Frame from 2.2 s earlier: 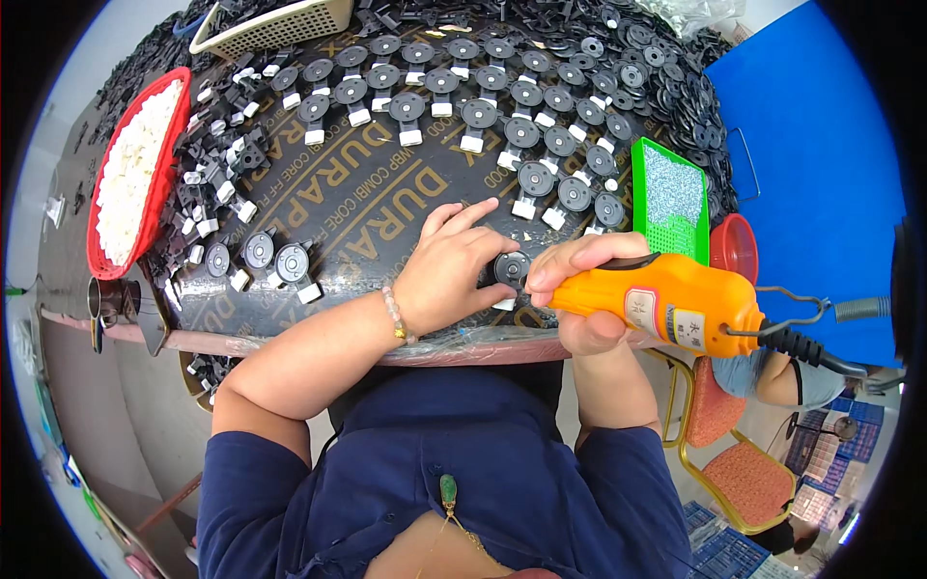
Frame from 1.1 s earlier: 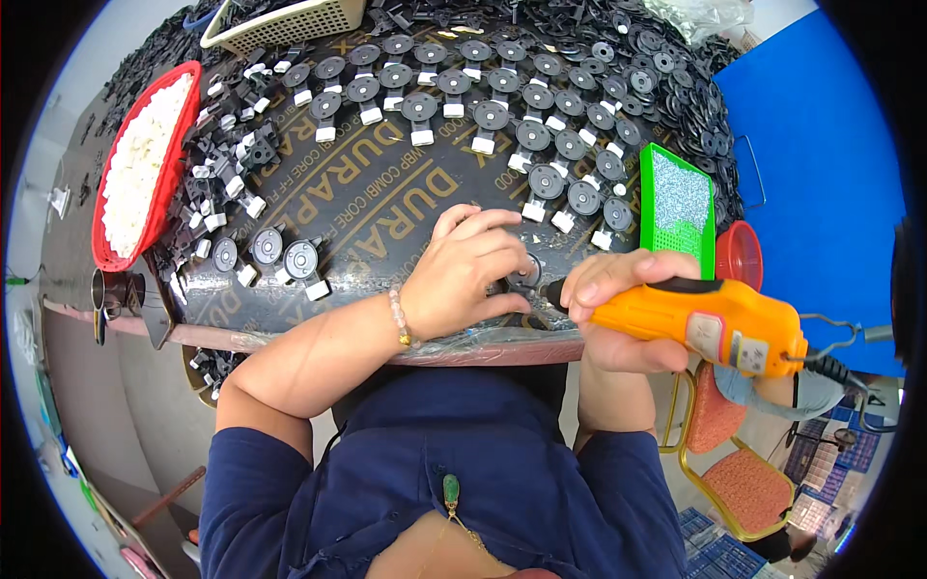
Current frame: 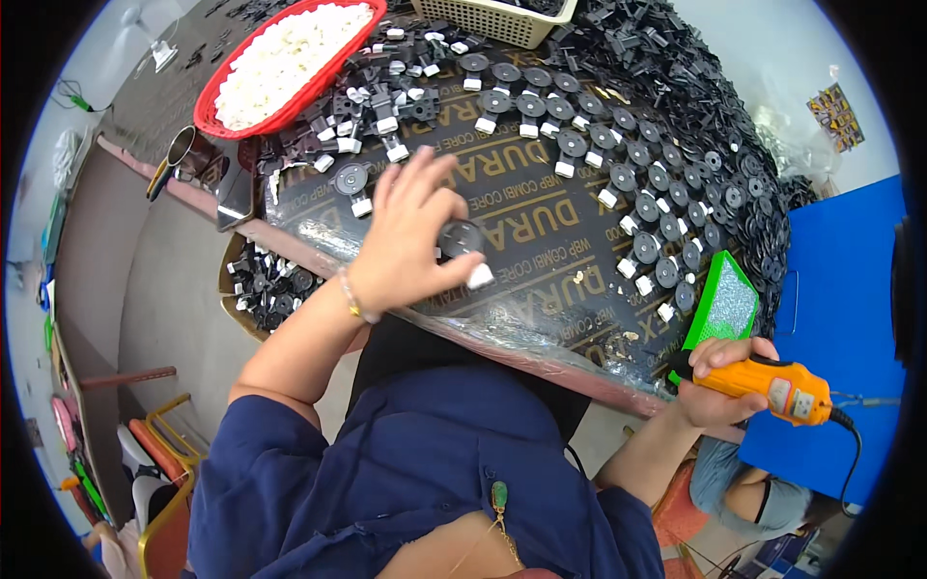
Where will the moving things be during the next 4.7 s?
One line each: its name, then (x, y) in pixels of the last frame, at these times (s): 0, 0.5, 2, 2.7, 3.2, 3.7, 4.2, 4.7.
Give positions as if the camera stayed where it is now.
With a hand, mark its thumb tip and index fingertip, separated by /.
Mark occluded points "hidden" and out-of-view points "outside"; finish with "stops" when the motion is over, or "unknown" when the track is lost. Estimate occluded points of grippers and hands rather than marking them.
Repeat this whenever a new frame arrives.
orange electric screwdriver: (763, 386) (741, 363) (749, 342) (755, 337) (756, 347) (756, 371) (788, 396) (781, 381)
black disc part with white tab: (495, 101) (495, 101) (495, 101) (495, 101) (495, 101) (495, 101) (490, 155) (590, 291)
left hand: (475, 262)/(464, 220) (462, 274)/(457, 238) (372, 222)/(363, 174) (281, 275)/(255, 260) (291, 274)/(258, 258) (474, 152)/(476, 120) (491, 172)/(498, 146) (573, 309)/(602, 277)
right hand: (766, 419)/(765, 336) (747, 383)/(738, 310) (759, 354)/(743, 293) (768, 346)/(751, 288) (767, 358)/(756, 295) (758, 383)/(754, 322) (787, 398)/(790, 361) (778, 371)/(776, 353)

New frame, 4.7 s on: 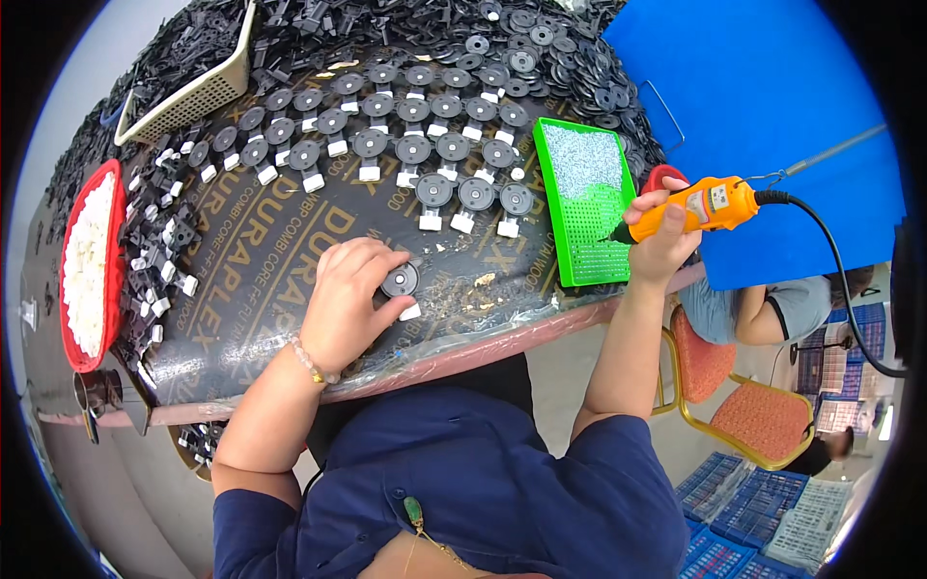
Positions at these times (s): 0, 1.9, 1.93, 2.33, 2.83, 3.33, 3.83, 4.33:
orange electric screwdriver: (695, 208) (509, 219) (505, 218) (621, 191) (690, 195) (712, 211) (680, 187) (692, 197)
black disc part with white tab: (400, 279) (414, 282) (415, 282) (408, 280) (415, 278) (413, 281) (418, 286) (420, 284)
left hand: (405, 303)/(404, 257) (424, 302)/(410, 261) (424, 302)/(410, 261) (418, 302)/(405, 259) (424, 303)/(409, 255) stops
right hand: (681, 203)/(670, 181) (466, 266)/(442, 204) (457, 267)/(438, 206) (615, 220)/(560, 147) (681, 184)/(667, 169) (713, 210)/(690, 174) (667, 198)/(639, 151) (683, 187)/(671, 171)

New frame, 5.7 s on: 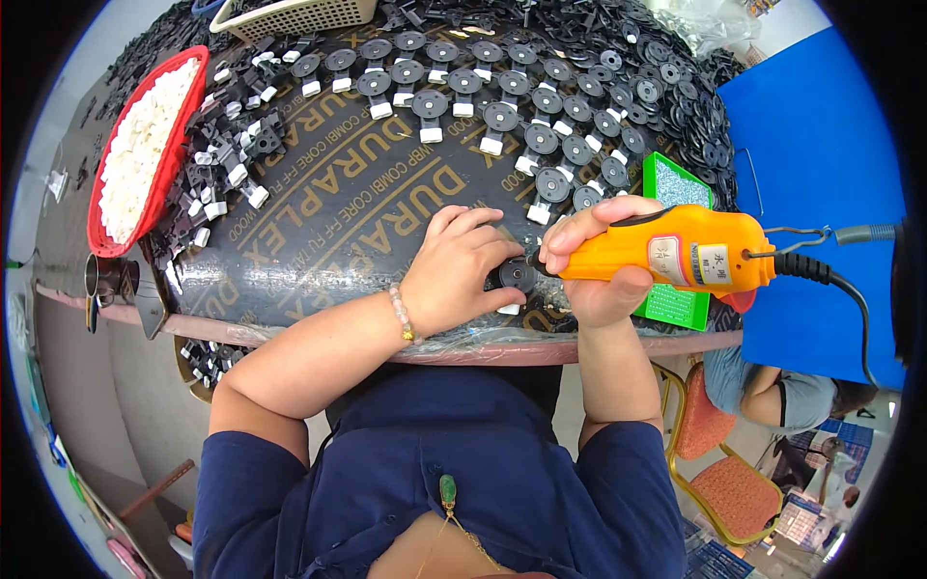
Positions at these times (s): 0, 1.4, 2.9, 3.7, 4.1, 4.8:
orange electric screwdriver: (666, 250) (770, 288) (715, 281) (757, 320) (771, 283) (771, 283)
black disc part with white tab: (516, 275) (511, 266) (461, 270) (267, 251) stops
black disc part with white tab: (306, 65) (306, 65) (306, 65) (307, 63) (479, 268) (507, 274)
left hand: (515, 300)/(518, 255) (506, 288)/(515, 244) (463, 285)/(459, 243) (309, 69)/(303, 52) (468, 288)/(491, 247) (502, 296)/(515, 254)
right hand: (654, 286)/(607, 206) (768, 278)/(760, 257) (725, 338)/(667, 224) (759, 341)/(744, 266) (768, 277)/(758, 249) (770, 281)/(761, 252)

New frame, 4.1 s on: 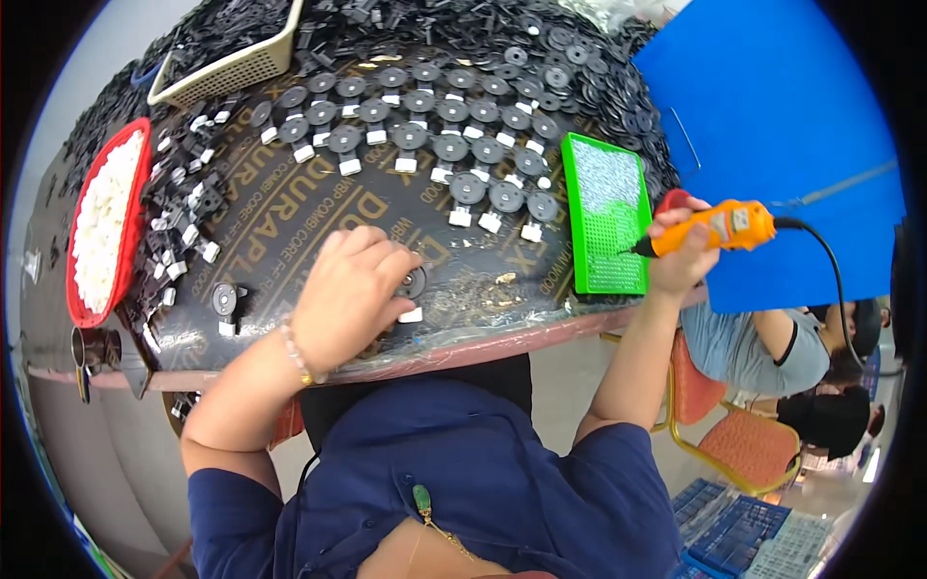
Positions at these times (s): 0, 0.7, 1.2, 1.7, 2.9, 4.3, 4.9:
orange electric screwdriver: (713, 229) (713, 229) (615, 258) (575, 240) (709, 215) (583, 233) (709, 221)
black disc part with white tab: (410, 281) (443, 281) (453, 282) (454, 283) (452, 280) (457, 285) (452, 279)
left hand: (402, 301)/(413, 259) (440, 303)/(443, 261) (449, 304)/(452, 264) stops
right hand: (705, 223)/(693, 200) (710, 227)/(697, 203) (595, 307)/(544, 214) (529, 275)/(500, 220) (704, 210)/(696, 189) (560, 276)/(511, 197) (703, 213)/(694, 194)

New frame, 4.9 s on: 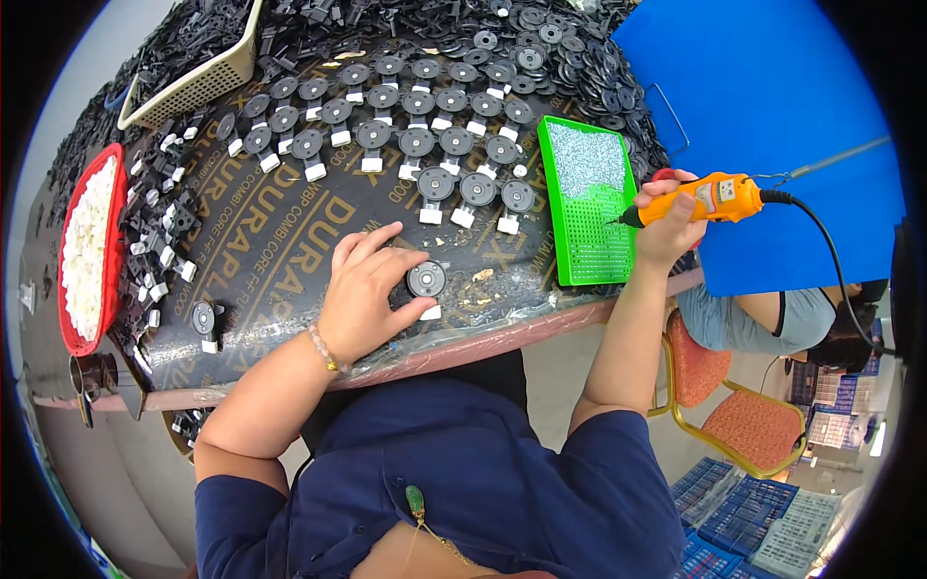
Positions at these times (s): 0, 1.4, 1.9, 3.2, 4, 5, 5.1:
orange electric screwdriver: (700, 201) (569, 252) (534, 260) (628, 242) (706, 208) (707, 254) (642, 259)
black disc part with white tab: (306, 145) (306, 145) (306, 145) (306, 145) (367, 278) (428, 285) (431, 283)
left hand: (424, 304)/(423, 259) (429, 303)/(429, 260) (431, 304)/(424, 265) (222, 317)/(219, 287) (367, 296)/(373, 267) (429, 308)/(429, 264) (433, 303)/(436, 255)
right hand: (692, 194)/(682, 173) (550, 307)/(494, 220) (518, 306)/(470, 231) (639, 262)/(591, 188) (697, 202)/(685, 179) (710, 278)/(678, 192) (648, 322)/(594, 200)

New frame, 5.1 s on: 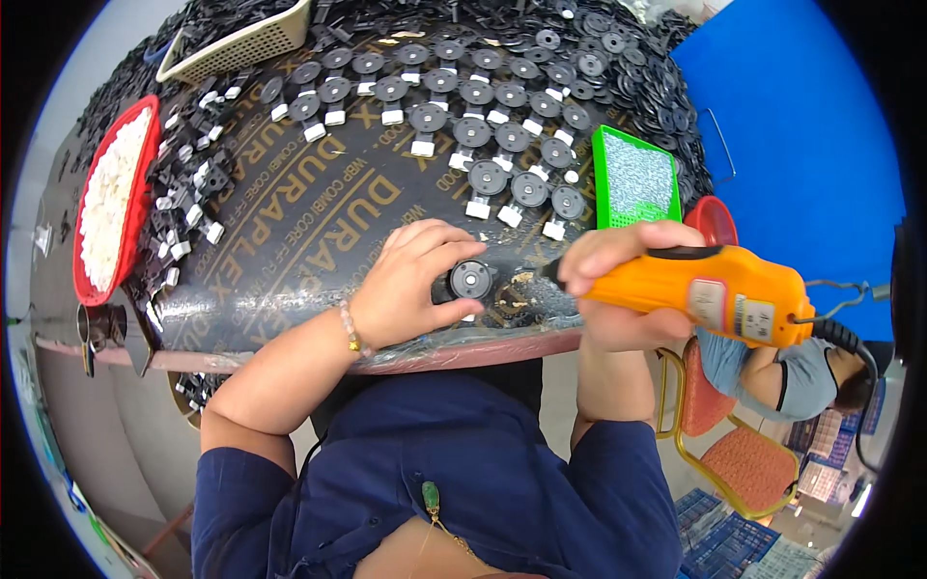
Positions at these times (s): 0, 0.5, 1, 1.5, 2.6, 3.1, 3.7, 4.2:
orange electric screwdriver: (695, 291) (643, 291) (630, 259) (705, 260) (768, 258) (656, 277) (620, 240) (668, 242)
left hand: (469, 299)/(479, 252) (469, 304)/(475, 282) (471, 306)/(477, 260) (467, 305)/(470, 260) (472, 303)/(471, 250) (467, 287)/(471, 273) (476, 304)/(477, 260) (472, 303)/(470, 260)
right hand: (692, 354)/(657, 223) (652, 362)/(593, 235) (599, 302)/(555, 216) (697, 302)/(651, 199) (757, 243)/(743, 203) (658, 351)/(593, 217) (598, 284)/(552, 196) (639, 272)/(585, 187)

